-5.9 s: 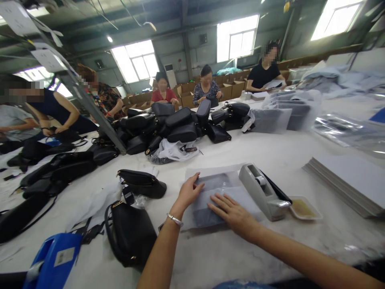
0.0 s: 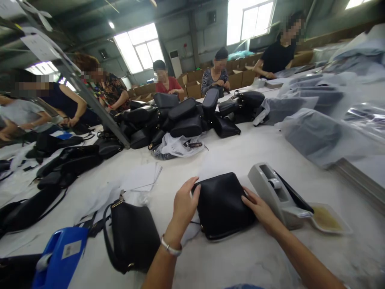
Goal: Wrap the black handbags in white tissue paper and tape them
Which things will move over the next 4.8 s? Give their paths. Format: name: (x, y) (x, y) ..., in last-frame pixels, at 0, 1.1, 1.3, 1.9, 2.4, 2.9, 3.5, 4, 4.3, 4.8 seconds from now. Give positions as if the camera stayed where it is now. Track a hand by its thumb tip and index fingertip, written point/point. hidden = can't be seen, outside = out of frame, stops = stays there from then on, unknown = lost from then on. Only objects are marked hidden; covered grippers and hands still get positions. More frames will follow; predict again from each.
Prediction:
white tissue paper sheet: (220, 167) (222, 166) (225, 181) (223, 198) (224, 196) (225, 198) (226, 206) (227, 204) (224, 203) (223, 201)
left hand: (198, 187)/(199, 178) (195, 180)/(196, 176) (196, 201)/(201, 198) (204, 223)/(207, 217) (228, 233)/(231, 214) (229, 235)/(231, 216) (234, 226)/(231, 221) (222, 217)/(222, 218) (220, 215)/(220, 215) (218, 209)/(216, 212)
right hand: (242, 195)/(240, 185) (247, 201)/(245, 190) (252, 192)/(250, 174) (250, 208)/(236, 206) (255, 221)/(244, 218) outside (246, 218)/(247, 218) (235, 199)/(234, 199) (237, 201)/(236, 201) (235, 199)/(233, 198)

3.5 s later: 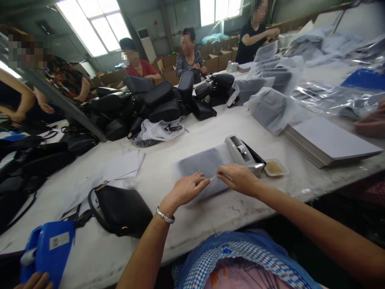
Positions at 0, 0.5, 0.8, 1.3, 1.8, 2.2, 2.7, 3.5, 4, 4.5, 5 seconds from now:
left hand: (209, 181)/(208, 182) (201, 180)/(202, 182) (200, 180)/(200, 180) (198, 175)/(197, 179) (194, 171)/(194, 173) (187, 169)/(188, 167) (200, 180)/(203, 172) (194, 181)/(202, 170) stops
right hand: (219, 175)/(220, 176) (211, 166)/(211, 166) (213, 166)/(212, 167) (212, 165)/(210, 165) (212, 165)/(212, 166) (211, 165)/(212, 165) (209, 164)/(210, 165) (253, 158)/(252, 161) (263, 159)/(263, 158) (262, 173)/(261, 175) (241, 170)/(240, 172)

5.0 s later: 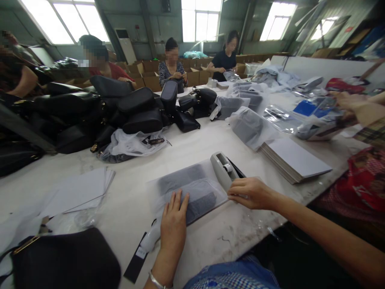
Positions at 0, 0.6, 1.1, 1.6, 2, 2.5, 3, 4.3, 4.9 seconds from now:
black handbag with tag: (186, 193) (186, 193) (186, 193) (186, 193) (186, 193) (186, 193) (186, 193) (186, 193) (175, 166)
white tissue paper sheet: (186, 192) (186, 192) (186, 192) (186, 192) (186, 192) (186, 192) (186, 192) (186, 192) (173, 164)
left hand: (179, 209)/(187, 194) (177, 210)/(188, 194) (179, 208)/(187, 193) (179, 208)/(187, 193) (180, 207)/(187, 193) (177, 204)/(182, 189) (168, 197)/(163, 180) (186, 192)/(182, 175) (147, 190)/(141, 180)
right hand: (231, 196)/(229, 197) (200, 180)/(202, 172) (236, 168)/(236, 165) (248, 181)/(245, 181) (251, 198)/(247, 196) (245, 205)/(239, 201) (179, 198)/(182, 197) (201, 215)/(188, 201) (180, 162)/(177, 152)

